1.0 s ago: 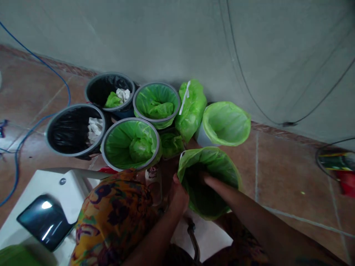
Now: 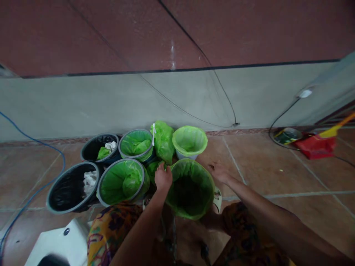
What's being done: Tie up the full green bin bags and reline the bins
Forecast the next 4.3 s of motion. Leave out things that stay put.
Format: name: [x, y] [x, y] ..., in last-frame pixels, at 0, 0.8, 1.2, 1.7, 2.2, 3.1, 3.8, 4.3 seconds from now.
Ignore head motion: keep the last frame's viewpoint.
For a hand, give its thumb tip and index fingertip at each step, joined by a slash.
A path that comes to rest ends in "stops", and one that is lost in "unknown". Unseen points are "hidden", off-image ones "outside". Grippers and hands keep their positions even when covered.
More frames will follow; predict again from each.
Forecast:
left hand: [167, 168]/[164, 164] [176, 164]/[176, 166] [184, 159]/[184, 156] [184, 164]/[183, 165] [182, 166]/[182, 157] [205, 206]/[206, 207] [206, 189]/[202, 184] [203, 163]/[202, 164]
right hand: [207, 167]/[206, 169] [201, 168]/[201, 169] [200, 158]/[199, 161] [195, 163]/[193, 165] [195, 169]/[196, 165] [208, 177]/[207, 177] [214, 172]/[210, 172] [206, 173]/[207, 177]

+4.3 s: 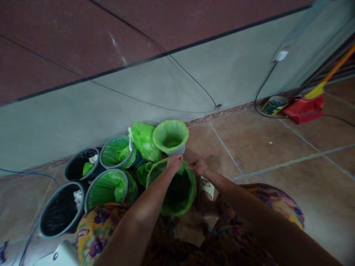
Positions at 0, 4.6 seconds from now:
bin with green liner bag: [174, 187] [174, 179]
left hand: [182, 158]/[183, 159] [185, 210]/[184, 202]
right hand: [187, 168]/[189, 171] [198, 193]/[194, 194]

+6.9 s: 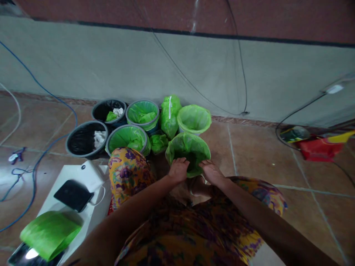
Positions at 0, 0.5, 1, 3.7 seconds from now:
bin with green liner bag: [189, 154] [188, 154] [188, 154] [183, 159]
left hand: [186, 171]/[188, 165] [172, 165]/[173, 167] [171, 161]/[171, 162] [169, 174]/[171, 175]
right hand: [203, 171]/[198, 168] [190, 174]/[187, 174] [192, 174]/[190, 175] [190, 184]/[188, 183]

